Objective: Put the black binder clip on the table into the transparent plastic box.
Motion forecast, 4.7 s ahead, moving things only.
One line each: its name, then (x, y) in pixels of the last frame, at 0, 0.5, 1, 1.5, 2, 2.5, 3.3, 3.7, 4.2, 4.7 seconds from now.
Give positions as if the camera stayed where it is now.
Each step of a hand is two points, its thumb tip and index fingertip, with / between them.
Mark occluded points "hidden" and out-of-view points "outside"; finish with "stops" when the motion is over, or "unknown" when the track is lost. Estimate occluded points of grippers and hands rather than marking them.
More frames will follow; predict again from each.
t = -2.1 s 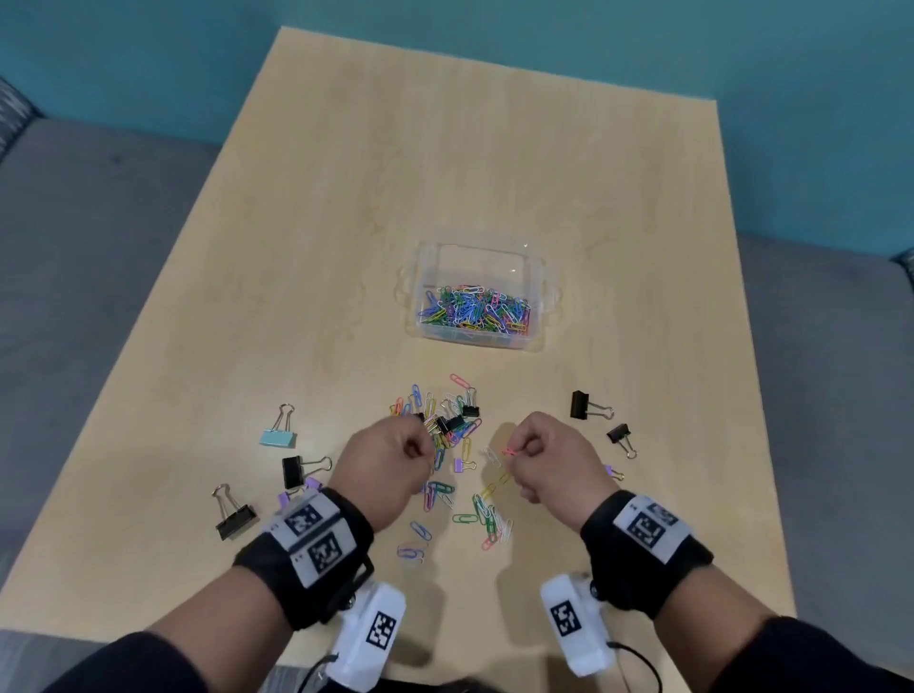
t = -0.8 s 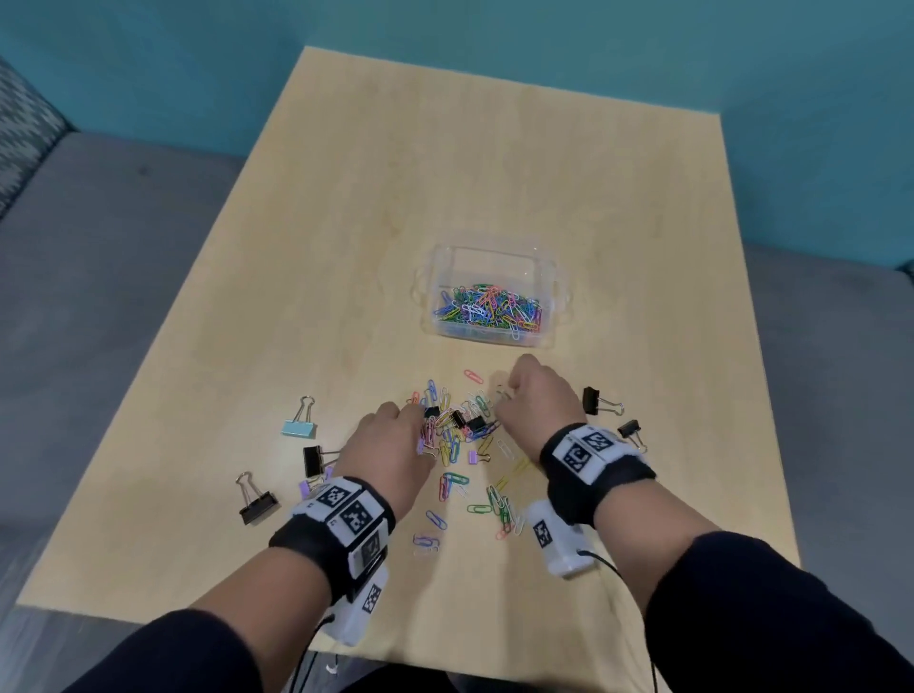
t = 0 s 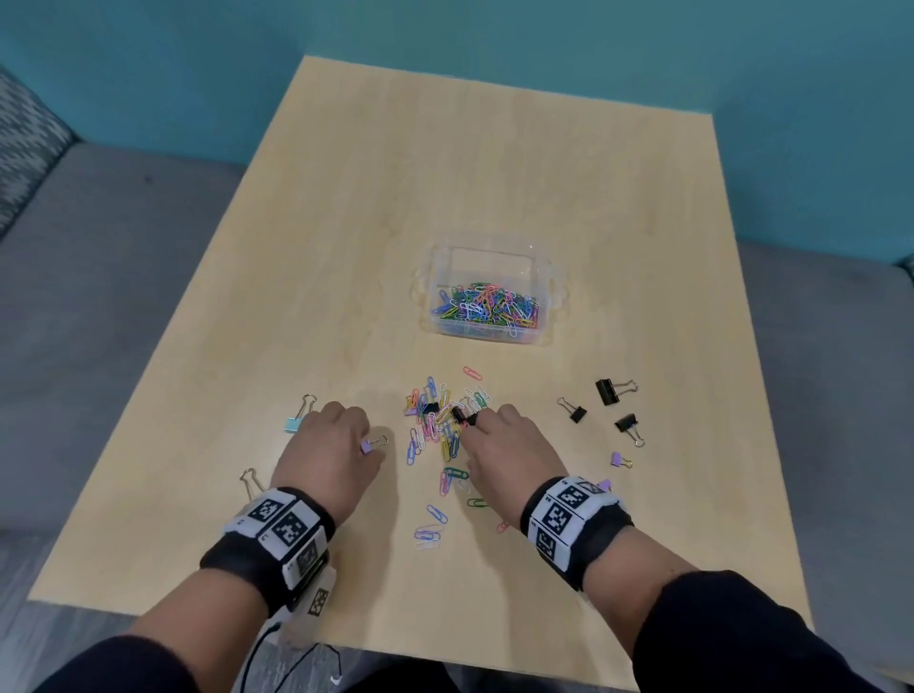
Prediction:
small black binder clip: hidden hidden hidden hidden (485, 405) (505, 402) (536, 398) stops
bunch of colored paper clips: (440, 436) (440, 436) (440, 436) (440, 436) (440, 436) (451, 417) (445, 470) (455, 476) stops
left hand: (373, 452)/(361, 445) (466, 414)/(450, 404) (469, 416)/(462, 413) (381, 394)/(375, 398) (419, 407)/(424, 406) (451, 494)/(448, 450) (417, 482)/(424, 464) (400, 436)/(408, 406) (403, 411)/(401, 411) (400, 390)/(411, 388)
right hand: (489, 480)/(482, 466) (515, 430)/(513, 433) (512, 439)/(510, 433) (467, 412)/(468, 404) (490, 416)/(489, 401) (483, 411)/(458, 365) (481, 467)/(454, 413) (457, 426)/(434, 400) (482, 426)/(455, 387) (489, 434)/(469, 397)

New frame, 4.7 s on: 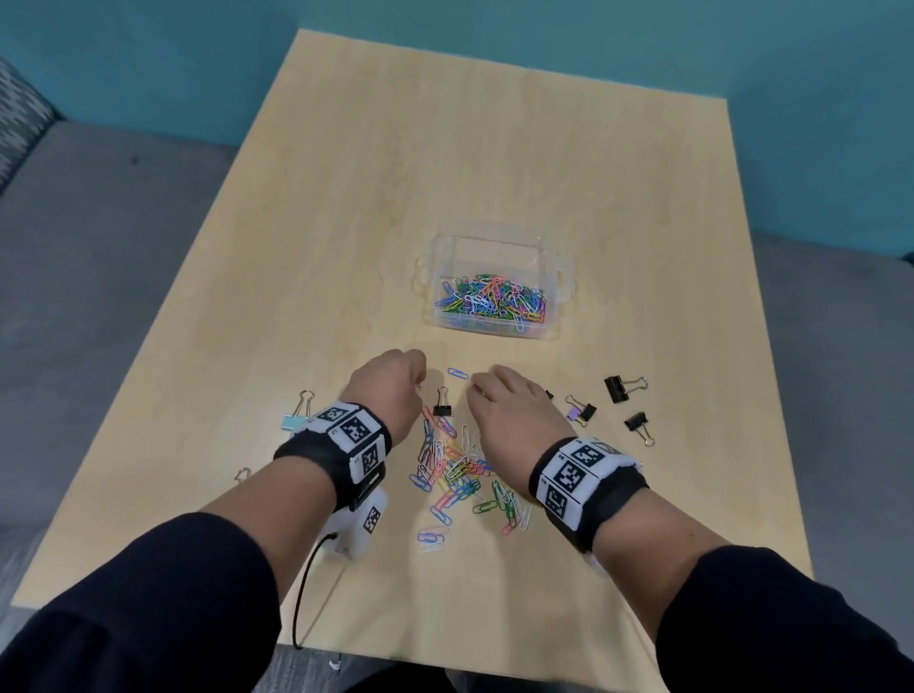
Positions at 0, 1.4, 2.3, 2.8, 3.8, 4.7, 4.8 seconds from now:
bunch of colored paper clips: (457, 474) (457, 474) (469, 456) (470, 462) (476, 468) (473, 460) (474, 461)
left hand: (403, 387)/(414, 384) (433, 476)/(429, 450) (420, 494)/(440, 476) (445, 439)/(451, 447) (447, 530)/(400, 503) (430, 471)/(440, 467) (429, 464)/(440, 467)
right hand: (495, 433)/(474, 394) (563, 525)/(557, 465) (518, 477)/(491, 456) (508, 454)/(506, 461) (541, 508)/(530, 448) (512, 482)/(496, 466) (512, 485)/(496, 464)

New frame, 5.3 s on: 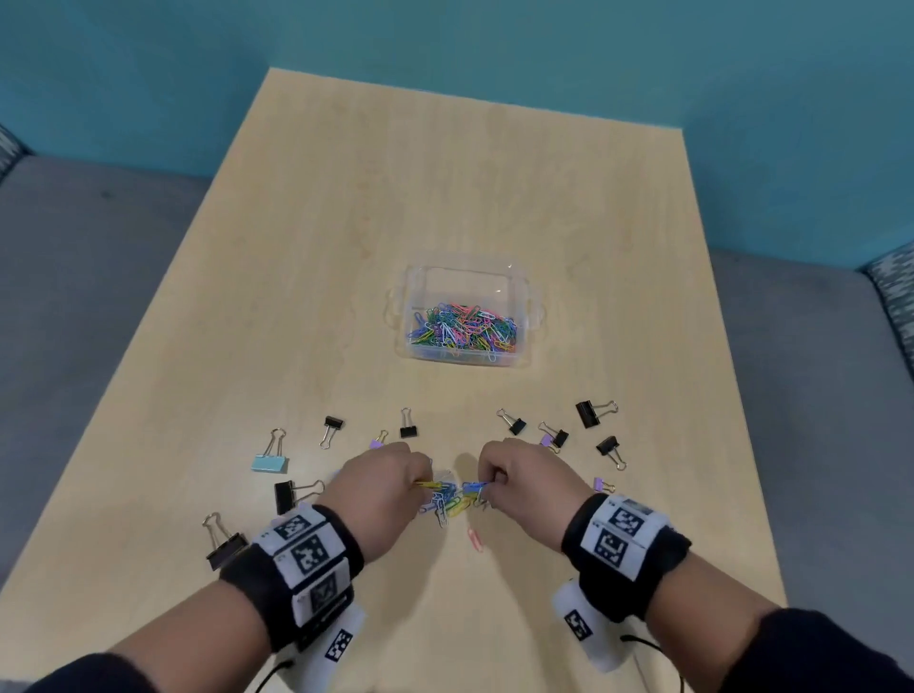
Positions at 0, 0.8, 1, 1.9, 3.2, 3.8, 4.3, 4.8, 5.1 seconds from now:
left hand: (428, 484)/(423, 491) (427, 387)/(429, 370) (410, 531)/(411, 485) (400, 491)/(425, 481) (430, 422)/(427, 395) (410, 504)/(433, 489) (422, 480)/(420, 486) (422, 439)/(421, 445) (431, 453)/(432, 460)
right hand: (491, 486)/(489, 490) (501, 387)/(495, 370) (497, 540)/(496, 468) (501, 501)/(475, 491) (499, 422)/(493, 390) (485, 500)/(454, 473) (487, 483)/(486, 487) (506, 445)/(510, 445) (504, 373)/(510, 375)

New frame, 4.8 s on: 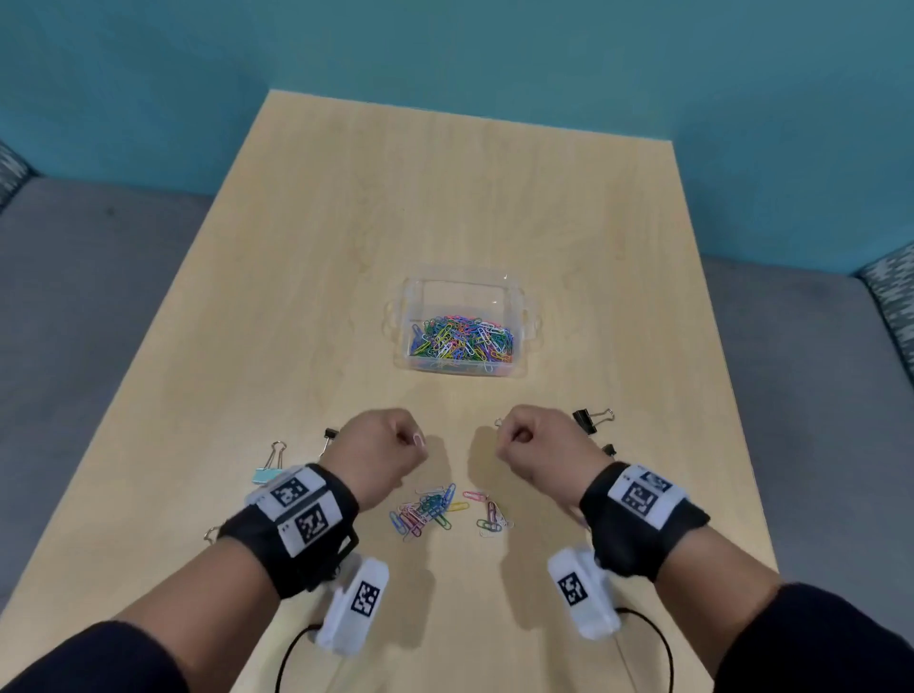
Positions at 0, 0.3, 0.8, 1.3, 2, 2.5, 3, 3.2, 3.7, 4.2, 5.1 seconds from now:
bunch of colored paper clips: (440, 510) (440, 510) (440, 510) (440, 510) (440, 510) (453, 488) stops
left hand: (420, 449)/(419, 455) (429, 463)/(431, 470) (406, 497)/(427, 495) (444, 344)/(440, 334) (429, 547)/(424, 480) (437, 487)/(436, 491) (430, 482)/(413, 494) (432, 439)/(422, 444) (447, 323)/(441, 307) (425, 508)/(442, 456) (425, 483)/(436, 481)
right hand: (504, 454)/(507, 454) (500, 383)/(505, 385) (500, 419)/(510, 420) (501, 318)/(498, 314) (488, 542)/(481, 486) (477, 493)/(463, 485) (484, 484)/(491, 491) (494, 458)/(494, 456) (501, 320)/(501, 300) (486, 521)/(477, 468) (508, 491)/(497, 492)

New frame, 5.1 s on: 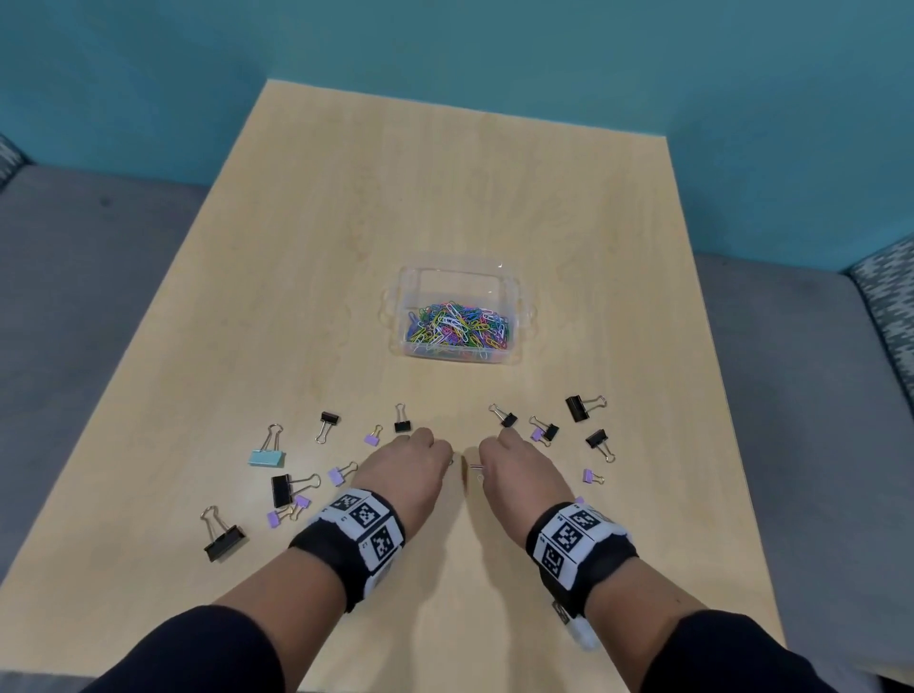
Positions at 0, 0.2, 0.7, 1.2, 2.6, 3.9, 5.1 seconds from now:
bunch of colored paper clips: (448, 465) (448, 464) (454, 473) (454, 473) (454, 473) (454, 473) (467, 467)
left hand: (421, 466)/(431, 464) (422, 457)/(423, 466) (439, 314)/(436, 317) (425, 479)/(400, 475) (415, 461)/(423, 465) (418, 484)/(428, 481) (436, 462)/(444, 456)
right hand: (502, 475)/(491, 475) (496, 465)/(493, 475) (499, 311)/(495, 315) (499, 496)/(513, 481) (508, 469)/(496, 473) (506, 515)/(489, 513) (500, 467)/(487, 458)

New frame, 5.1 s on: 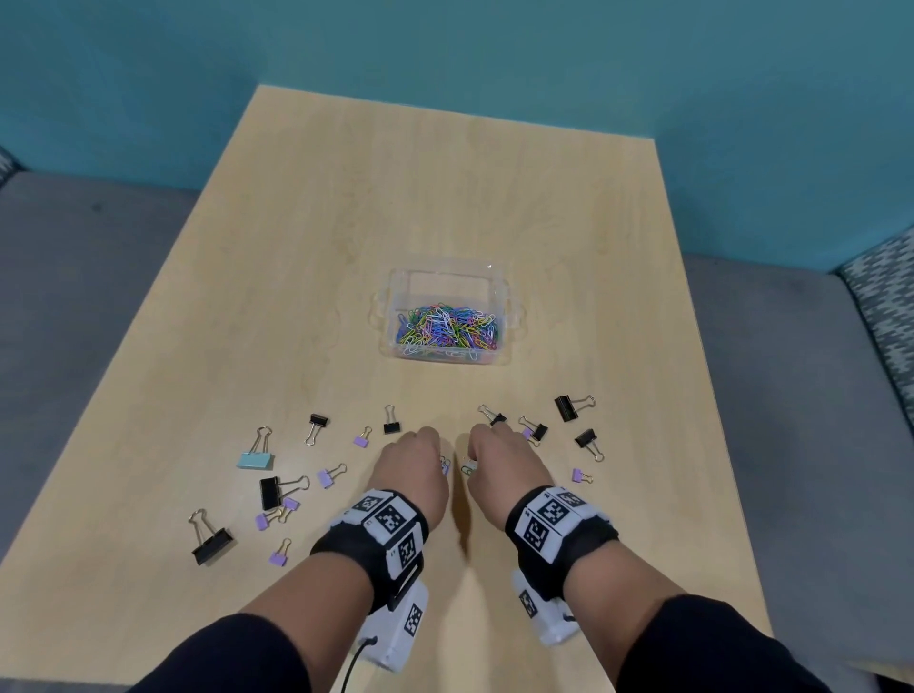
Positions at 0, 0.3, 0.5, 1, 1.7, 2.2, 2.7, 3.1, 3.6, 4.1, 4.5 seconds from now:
small purple binder clip: (278, 557) (278, 557) (278, 557) (278, 557) (278, 557) (278, 557) (278, 557) (278, 557) (278, 557) (288, 553) (246, 550)
bunch of colored paper clips: (456, 467) (462, 469) (454, 458) (434, 430) hidden hidden hidden hidden hidden hidden hidden
left hand: (425, 462)/(433, 457) (440, 459)/(442, 465) (435, 463)/(445, 463) (430, 436)/(420, 433) (295, 373)/(296, 373) (214, 505)/(206, 512) (227, 532)/(215, 535) (230, 531)/(215, 532) (224, 512)/(227, 533) (295, 548)/(277, 559) (262, 560)/(266, 568)
right hand: (489, 467)/(476, 459) (481, 464)/(474, 459) (478, 470)/(467, 461) (491, 473)/(475, 460) (493, 358)/(494, 351) (477, 465)/(477, 449) (485, 459)/(468, 456) (500, 301)/(498, 294) (589, 469)/(604, 461) (566, 499)/(566, 502) (594, 500)/(590, 496)

